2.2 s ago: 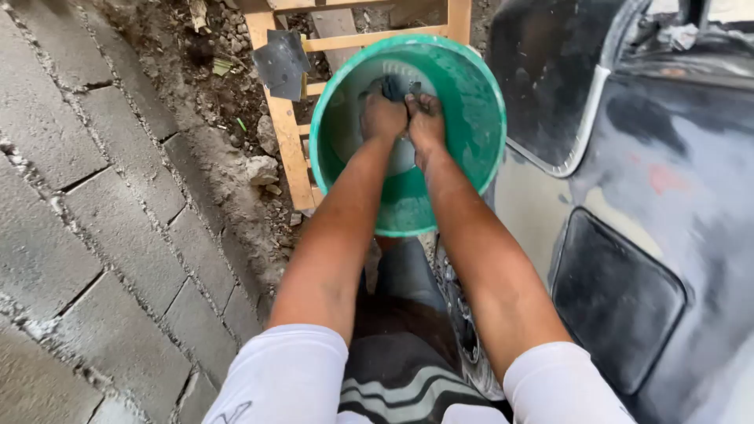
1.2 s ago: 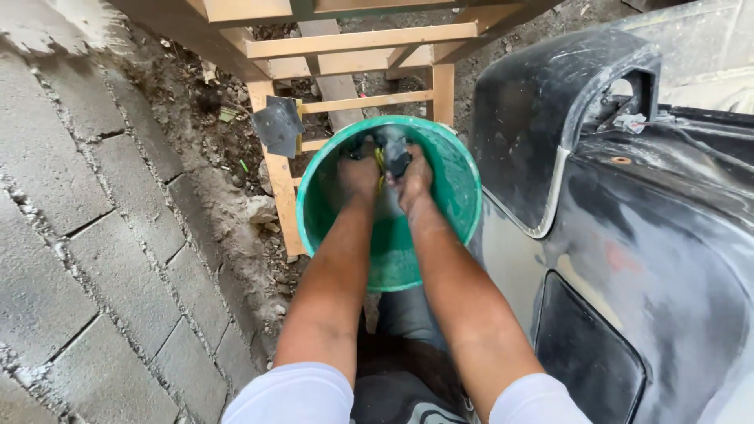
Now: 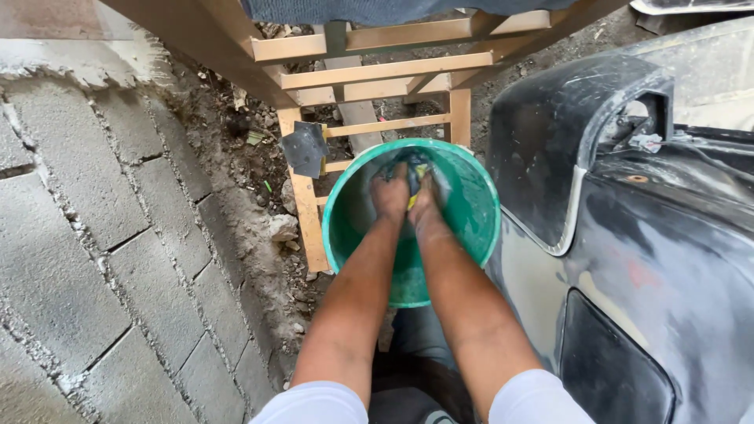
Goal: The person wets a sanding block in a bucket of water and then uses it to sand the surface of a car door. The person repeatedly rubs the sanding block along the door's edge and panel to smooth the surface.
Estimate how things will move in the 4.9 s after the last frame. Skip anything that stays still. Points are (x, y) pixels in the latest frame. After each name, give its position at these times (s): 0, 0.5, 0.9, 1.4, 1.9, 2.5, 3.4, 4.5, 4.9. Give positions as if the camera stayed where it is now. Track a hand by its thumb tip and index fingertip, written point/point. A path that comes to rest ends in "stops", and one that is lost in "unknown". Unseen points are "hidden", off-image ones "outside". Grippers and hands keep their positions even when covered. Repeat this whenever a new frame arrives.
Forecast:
yellow and gray cloth: (412, 183) (420, 182) (452, 232) (394, 162) (420, 175) (414, 187) (402, 211) (415, 309) (410, 304)
dark sanding block: hidden hidden hidden hidden hidden hidden hidden (454, 307) (449, 290)
left hand: (401, 162)/(395, 165) (417, 186)/(409, 192) (473, 244)/(461, 233) (399, 164)/(392, 171) (408, 175)/(414, 172) (396, 182)/(391, 161) (421, 204)/(399, 190) (420, 277)/(399, 256) (414, 283)/(410, 270)
right hand: (430, 170)/(414, 165) (437, 175)/(440, 186) (430, 173)/(424, 176) (424, 170)/(418, 180) (438, 162)/(418, 161) (416, 171)/(427, 170) (429, 211)/(427, 197) (454, 322)/(448, 299) (441, 308)/(437, 281)

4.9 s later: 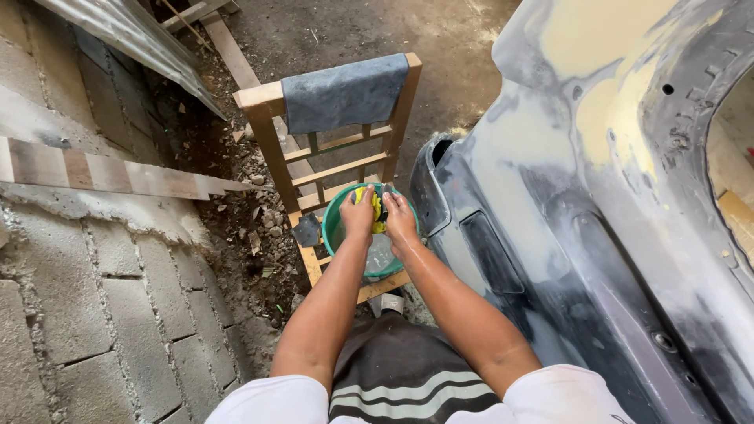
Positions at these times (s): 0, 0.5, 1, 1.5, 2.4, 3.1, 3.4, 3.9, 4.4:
yellow and gray cloth: (373, 206) (370, 206) (368, 203) (363, 227) hidden (366, 249) (364, 251) (362, 255) (363, 269)
dark sanding block: (389, 190) (384, 183) (380, 185) (392, 215) (383, 245) (379, 246) (383, 253) hidden hidden
left hand: (370, 186)/(369, 192) (366, 186)/(354, 193) (367, 184)/(360, 191) (368, 229)/(352, 223) (368, 244)/(358, 247) (367, 250)/(361, 256) (372, 252)/(369, 258) (349, 256)/(345, 264) (357, 246)/(353, 260)
right hand: (387, 196)/(383, 192) (384, 189)/(381, 186) (380, 189)/(378, 188) (388, 215)/(387, 219) (377, 244)/(387, 247) (377, 246)/(385, 245) (379, 245)/(389, 250) (368, 241)/(364, 247) (362, 259)/(370, 263)

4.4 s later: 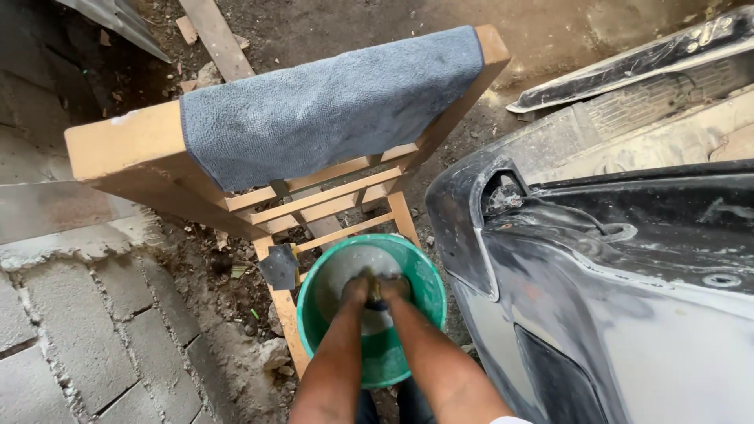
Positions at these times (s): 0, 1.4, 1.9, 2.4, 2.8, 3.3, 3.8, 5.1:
yellow and gray cloth: (375, 293) (387, 274) (388, 270) (389, 279) (389, 290) (397, 260) (400, 265) (414, 338)
dark sanding block: hidden (399, 260) (402, 245) (394, 252) (387, 258) (408, 234) (417, 239) (429, 321)
left hand: (367, 267)/(362, 280) (375, 259)/(375, 264) (370, 252)/(374, 247) (374, 258)/(370, 259) (367, 252)/(381, 254) (400, 251)/(391, 244) (393, 252)/(394, 249) (416, 318)/(411, 314)
right hand: (373, 279)/(384, 282) (393, 264)/(403, 263) (395, 251)/(396, 241) (392, 266)/(403, 260) (392, 269)/(390, 258) (409, 236)/(406, 236) (415, 241)/(419, 237) (432, 326)/(425, 328)

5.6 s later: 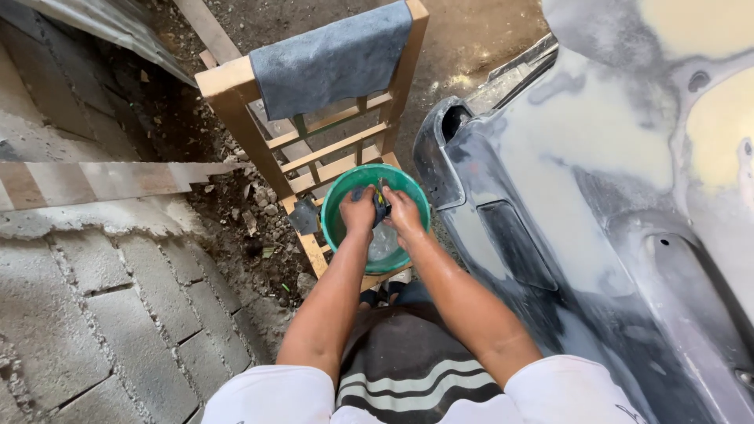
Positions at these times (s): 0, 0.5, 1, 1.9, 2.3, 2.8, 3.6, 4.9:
yellow and gray cloth: (377, 205) (382, 201) (411, 201) (595, 347) outside outside outside outside
dark sanding block: (384, 186) (393, 181) (422, 180) (631, 349) outside outside outside outside
left hand: (372, 185)/(368, 189) (373, 182)/(372, 183) (405, 177)/(402, 182) (587, 319)/(598, 330) outside outside outside outside
right hand: (387, 188)/(382, 194) (397, 184)/(391, 188) (427, 187)/(421, 186) (626, 359)/(618, 357) outside outside outside outside

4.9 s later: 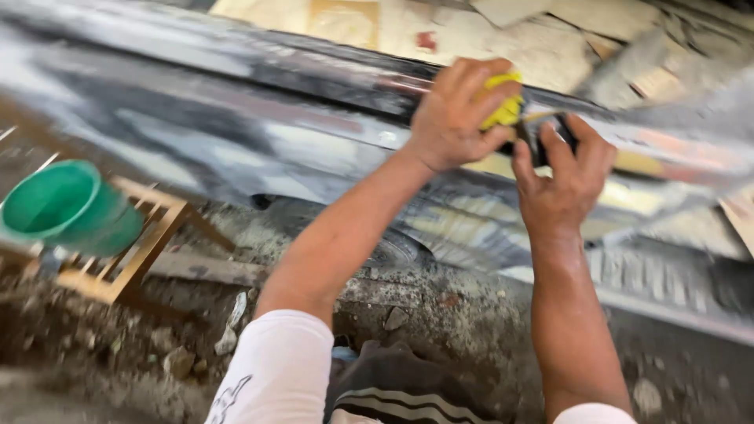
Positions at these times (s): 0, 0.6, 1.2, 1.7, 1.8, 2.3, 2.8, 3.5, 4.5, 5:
yellow and gray cloth: (503, 100) (490, 96) (491, 68) stops
dark sanding block: (547, 137) (589, 147) (641, 164) (608, 159) (626, 157) (627, 160) (556, 148) (599, 156) (566, 153) (645, 157)
left hand: (507, 132)/(516, 90) (490, 109)/(500, 75) (495, 74)/(497, 49) (503, 83)/(499, 53) (505, 81)/(499, 51) (507, 77)/(501, 47) (503, 74)/(499, 46) (501, 75)/(495, 48) stops
right hand: (526, 146)/(550, 133) (575, 157)/(593, 145) (622, 164)/(632, 158) (599, 167)/(603, 157) (612, 163)/(624, 158) (610, 170)/(621, 157) (559, 161)/(558, 147) (596, 168)/(598, 156) (559, 170)/(568, 151) (635, 165)/(644, 159)

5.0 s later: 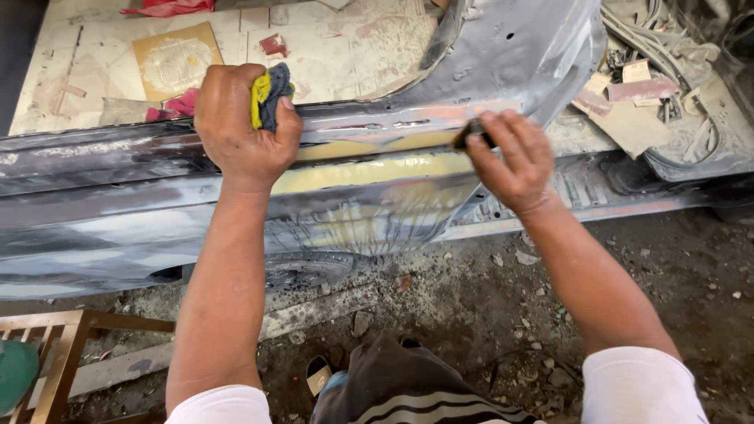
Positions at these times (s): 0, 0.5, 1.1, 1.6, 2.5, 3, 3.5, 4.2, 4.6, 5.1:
yellow and gray cloth: (271, 97) (274, 98) (232, 92) (243, 95) (239, 100) stops
dark sanding block: (474, 134) (438, 142) (369, 144) (315, 153) (360, 139) (344, 138) (327, 141) (293, 140) (296, 149) (337, 145)
left hand: (287, 97)/(264, 74) (289, 99)/(265, 75) (242, 92)/(223, 72) (256, 99)/(233, 75) (251, 105)/(227, 79) (250, 107)/(224, 79) (251, 109)/(228, 82) stops
right hand: (470, 143)/(471, 137) (437, 153)/(430, 142) (375, 154)/(362, 146) (337, 166)/(316, 152) (351, 144)/(354, 130) (333, 135)/(336, 125) (316, 137)/(320, 138) (277, 155)/(279, 142) (286, 142)/(290, 133) (327, 142)/(330, 141)

